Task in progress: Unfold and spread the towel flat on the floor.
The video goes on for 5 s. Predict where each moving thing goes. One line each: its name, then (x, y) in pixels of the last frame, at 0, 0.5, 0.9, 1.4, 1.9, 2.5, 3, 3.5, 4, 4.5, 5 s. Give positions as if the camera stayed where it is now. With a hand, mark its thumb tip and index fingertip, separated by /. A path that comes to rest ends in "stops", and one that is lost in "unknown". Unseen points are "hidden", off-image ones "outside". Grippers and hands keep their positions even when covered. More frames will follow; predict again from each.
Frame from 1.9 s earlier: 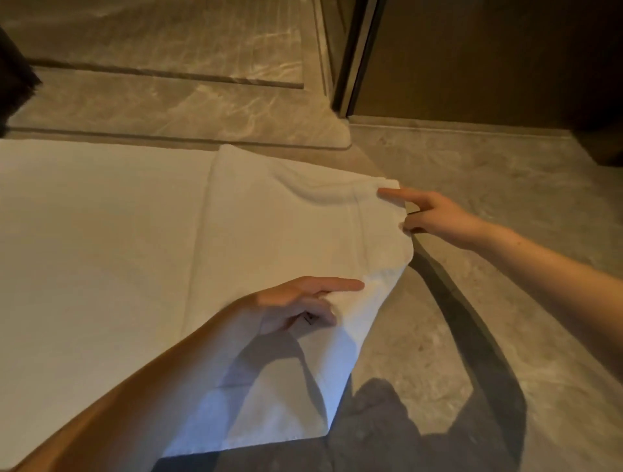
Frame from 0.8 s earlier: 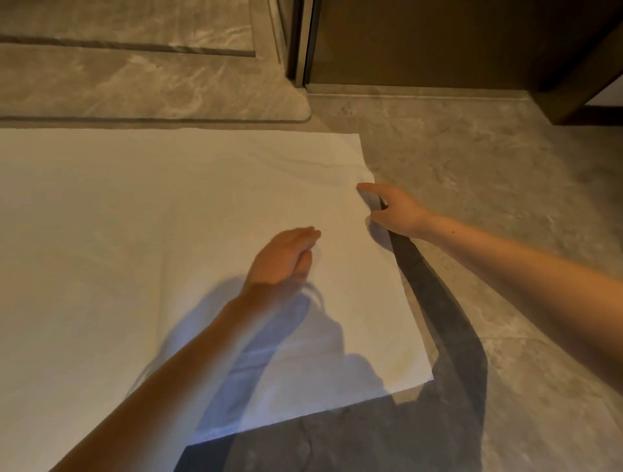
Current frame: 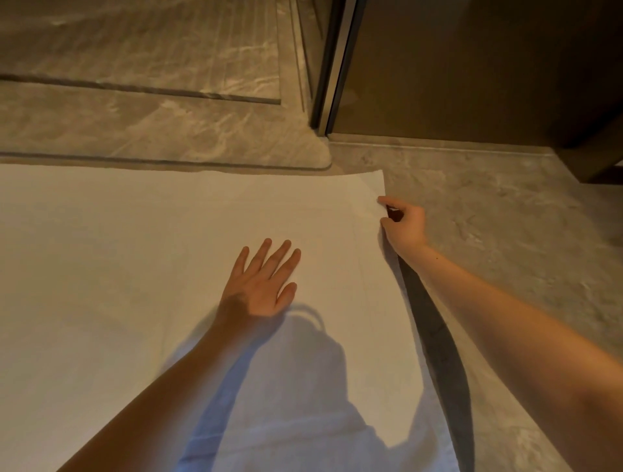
left hand: (291, 283)/(295, 256) (288, 272)/(290, 243) (268, 225)/(270, 200) (240, 200)/(235, 190) (268, 209)/(263, 184) (291, 277)/(290, 238) (245, 286)/(240, 252) (321, 380)/(318, 335) (240, 404)/(230, 352) (231, 436)/(220, 380) (233, 430)/(220, 369)
right hand: (388, 222)/(379, 201) (295, 229)/(296, 202) (304, 229)/(311, 200) (349, 215)/(366, 194) (348, 204)/(356, 182) (294, 265)/(299, 235) (386, 289)/(396, 259) (340, 364)/(343, 322) (380, 380)/(391, 336) (382, 418)/(395, 367) (290, 367)/(296, 311)

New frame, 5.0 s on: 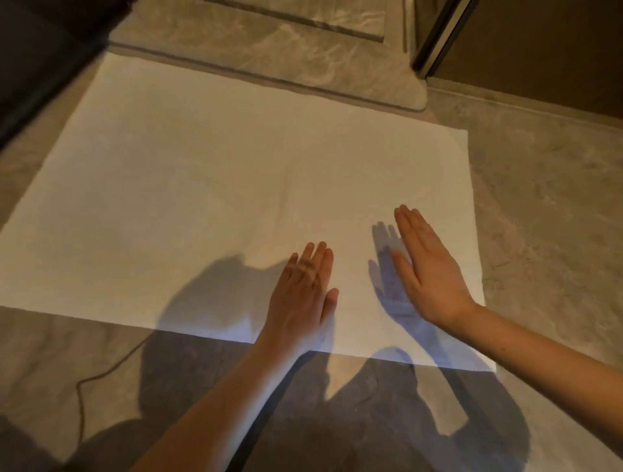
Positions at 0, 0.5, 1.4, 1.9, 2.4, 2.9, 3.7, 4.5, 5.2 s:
left hand: (336, 286)/(325, 247) (329, 273)/(333, 249) (307, 218)/(309, 187) (235, 183)/(227, 153) (226, 163)/(224, 139) (255, 153)/(252, 126) (309, 138)/(311, 116) (237, 176)/(235, 150) (212, 219)/(212, 190)
right hand: (392, 246)/(399, 211) (358, 241)/(352, 207) (320, 196)/(330, 173) (320, 200)/(332, 173) (319, 199)/(330, 174) (323, 149)/(335, 129) (323, 151)/(334, 128) (247, 160)/(257, 135) (247, 166)/(258, 141)

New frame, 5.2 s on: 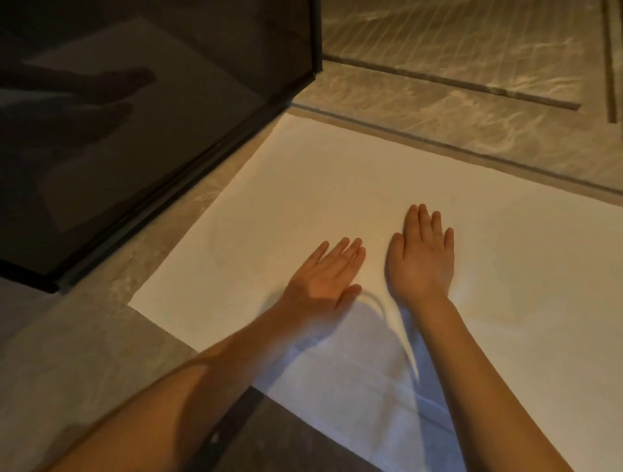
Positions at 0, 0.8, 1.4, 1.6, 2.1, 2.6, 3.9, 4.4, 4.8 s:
left hand: (354, 283)/(359, 251) (305, 301)/(307, 262) (307, 286)/(310, 249) (332, 296)/(337, 261) (406, 385)/(413, 338) (424, 301)/(430, 261) (369, 220)/(373, 194) (500, 330)/(507, 298) (498, 332)/(507, 295)
right hand: (402, 233)/(417, 207) (369, 278)/(385, 245) (358, 298)/(379, 265) (406, 316)/(428, 282) (455, 376)/(478, 340) (492, 321)/(515, 291) (584, 301)/(604, 276) (607, 396)/outside outside

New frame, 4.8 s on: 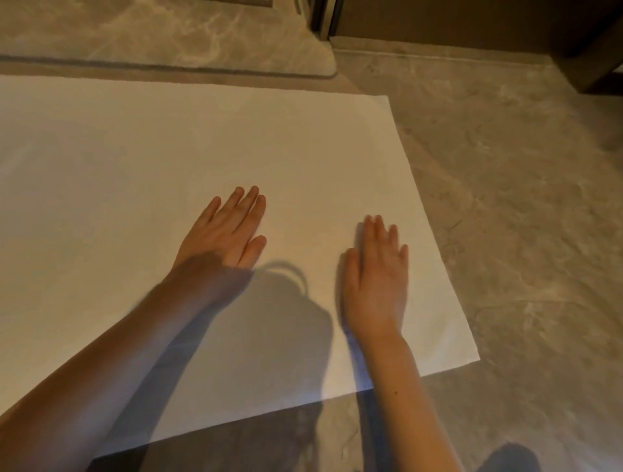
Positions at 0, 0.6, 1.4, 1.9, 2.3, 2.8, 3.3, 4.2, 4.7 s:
left hand: (259, 237)/(260, 201) (9, 250)/outside outside (34, 183)/(17, 146) (89, 188)/(82, 150) (12, 145)/outside (84, 225)/(70, 185) (15, 234)/outside (159, 258)/(143, 222)
right hand: (357, 247)/(373, 217) (63, 198)/(60, 160) (69, 203)/(80, 157) (138, 155)/(146, 120) (140, 160)/(152, 124) (138, 163)/(153, 126) (139, 162)/(151, 126) (223, 208)/(237, 174) (205, 244)/(213, 207)

